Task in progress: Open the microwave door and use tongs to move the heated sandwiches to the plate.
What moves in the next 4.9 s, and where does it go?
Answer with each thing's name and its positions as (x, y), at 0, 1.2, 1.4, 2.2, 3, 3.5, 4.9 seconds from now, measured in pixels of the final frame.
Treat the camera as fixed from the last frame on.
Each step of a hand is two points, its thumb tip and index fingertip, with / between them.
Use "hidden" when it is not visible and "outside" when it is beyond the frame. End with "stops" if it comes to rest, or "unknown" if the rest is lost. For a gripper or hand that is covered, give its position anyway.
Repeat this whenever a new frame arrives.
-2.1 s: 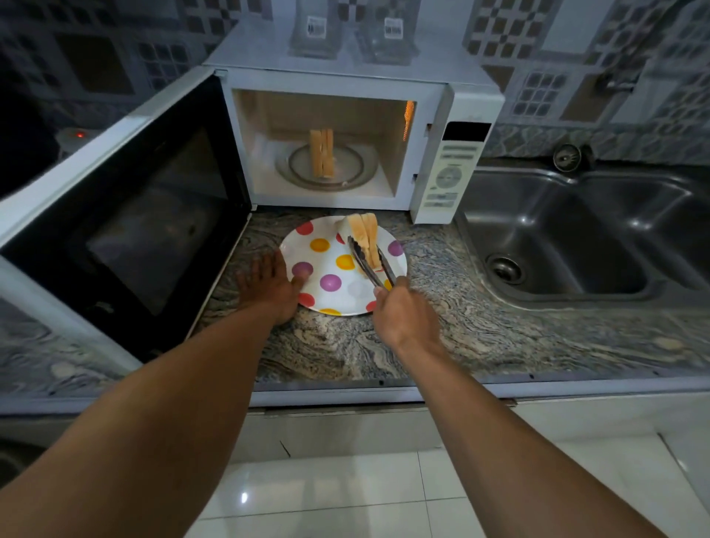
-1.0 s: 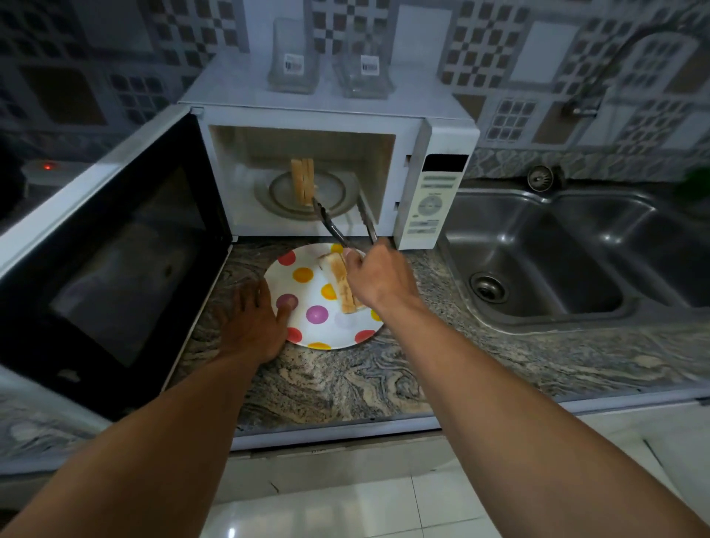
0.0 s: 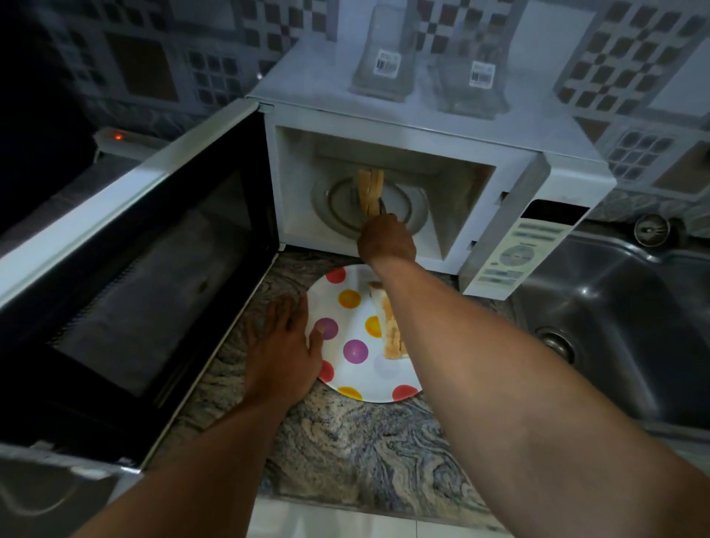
metal tongs: (379, 212) (376, 309) (376, 334) (378, 364) (383, 278) (416, 261) (416, 248)
toasted sandwich: (369, 191) (372, 265) (370, 293) (368, 325) stops
left hand: (316, 328)/(298, 299) (315, 341)/(292, 308) (317, 343)/(299, 307) (316, 343)/(298, 307) (374, 257)/(377, 283) (426, 224)/(420, 219) (427, 256)/(413, 220)
right hand: (375, 230)/(379, 226) (378, 323)/(395, 332) (377, 354)/(394, 360) (373, 388)/(400, 380) (396, 315)/(385, 317) (411, 294)/(406, 296) (420, 282)/(419, 243)

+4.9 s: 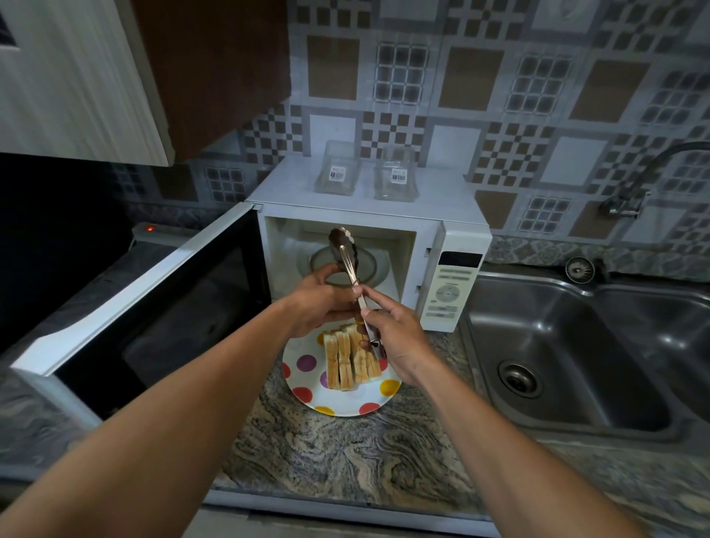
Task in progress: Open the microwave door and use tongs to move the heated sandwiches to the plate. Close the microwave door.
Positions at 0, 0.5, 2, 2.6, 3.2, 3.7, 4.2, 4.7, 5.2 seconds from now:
metal tongs: (357, 288) (325, 316) (309, 361) (310, 354) (308, 352) (283, 402) outside outside outside
polka-dot plate: (342, 364) (342, 364) (343, 362) (345, 361) (349, 369) (331, 433) outside outside outside
toasted sandwich: (364, 355) (364, 355) (364, 355) (365, 349) (369, 359) (355, 440) outside hidden hidden
toasted sandwich: (338, 359) (338, 359) (338, 359) (339, 358) (341, 359) (324, 415) outside outside outside
left hand: (363, 292)/(355, 270) (331, 302)/(325, 286) (294, 355)/(290, 349) (300, 351)/(295, 340) (301, 356)/(301, 332) (270, 404)/(279, 368) outside/(205, 486) outside outside
right hand: (360, 310)/(357, 284) (376, 325)/(377, 318) (385, 355)/(398, 340) (380, 363)/(400, 346) (393, 380)/(402, 340) (394, 457)/(406, 389) outside/(403, 523) outside outside

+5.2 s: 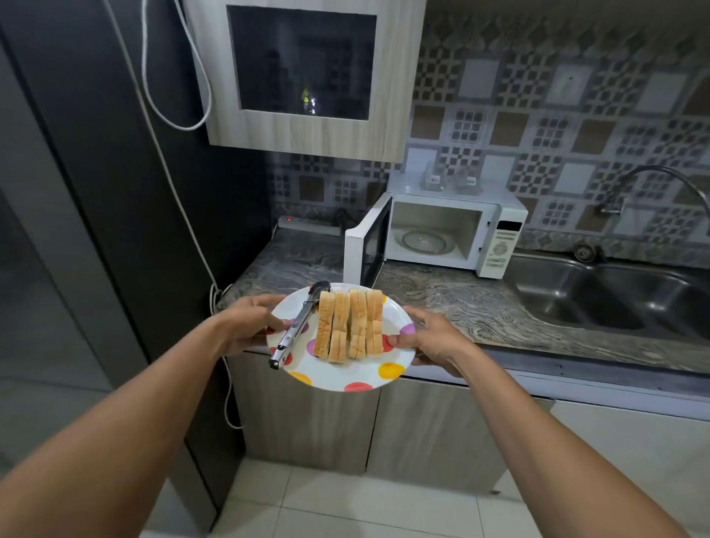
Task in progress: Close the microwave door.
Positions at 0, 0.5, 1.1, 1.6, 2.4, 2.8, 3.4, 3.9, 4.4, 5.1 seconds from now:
metal tongs: (300, 322) (242, 298) (233, 272) (248, 271) (273, 272) (280, 276) (281, 276) (283, 265) stops
polka-dot plate: (342, 336) (277, 311) (265, 283) (273, 281) (293, 279) (299, 282) stops
toasted sandwich: (366, 323) (300, 300) (284, 271) (288, 273) (306, 273) (312, 277) (311, 276) stops
toasted sandwich: (332, 326) (267, 301) (256, 272) (264, 271) (286, 272) (293, 276) stops
microwave door: (372, 244) (372, 244) (372, 244) (372, 244) (372, 244) (372, 244) (372, 244) (372, 244) (366, 249) (402, 254)
left hand: (286, 329)/(297, 305) (227, 302)/(242, 280) (218, 272)/(227, 256) (234, 269)/(243, 254) (267, 267)/(266, 259) (274, 271)/(270, 263) (274, 271)/(271, 265) (275, 247)/(273, 251) (334, 208)/(340, 206) (403, 209)/(406, 204)
right hand: (388, 342)/(391, 310) (317, 318)/(326, 291) (299, 284)/(303, 266) (297, 280)/(305, 269) (312, 276)/(322, 268) (314, 276)/(326, 271) (313, 274)/(329, 273) (320, 261)/(329, 263) (339, 217)/(349, 195) (412, 234)/(424, 212)

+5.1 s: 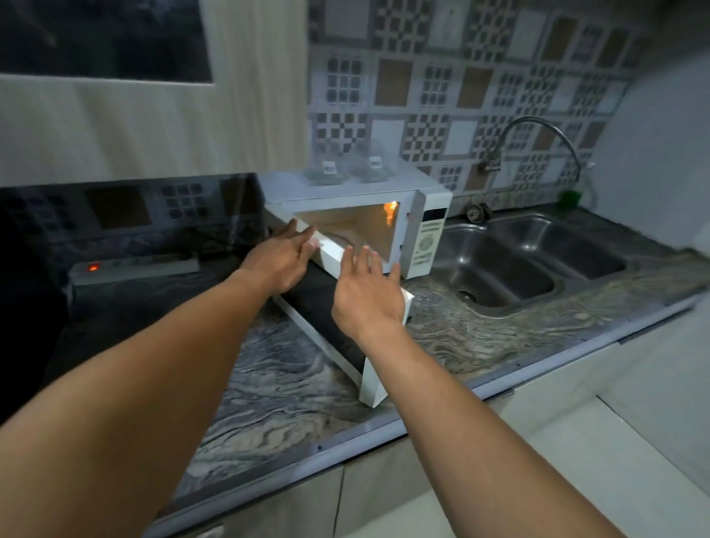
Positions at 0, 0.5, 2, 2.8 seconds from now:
microwave door: (327, 305) (358, 277) (352, 243) (349, 244)
left hand: (314, 240)/(311, 226) (349, 234)/(328, 212) (369, 197)/(339, 190) (368, 196)/(338, 194)
right hand: (349, 286)/(353, 242) (398, 249)/(380, 216) (388, 199)/(386, 196) (389, 197)/(389, 197)

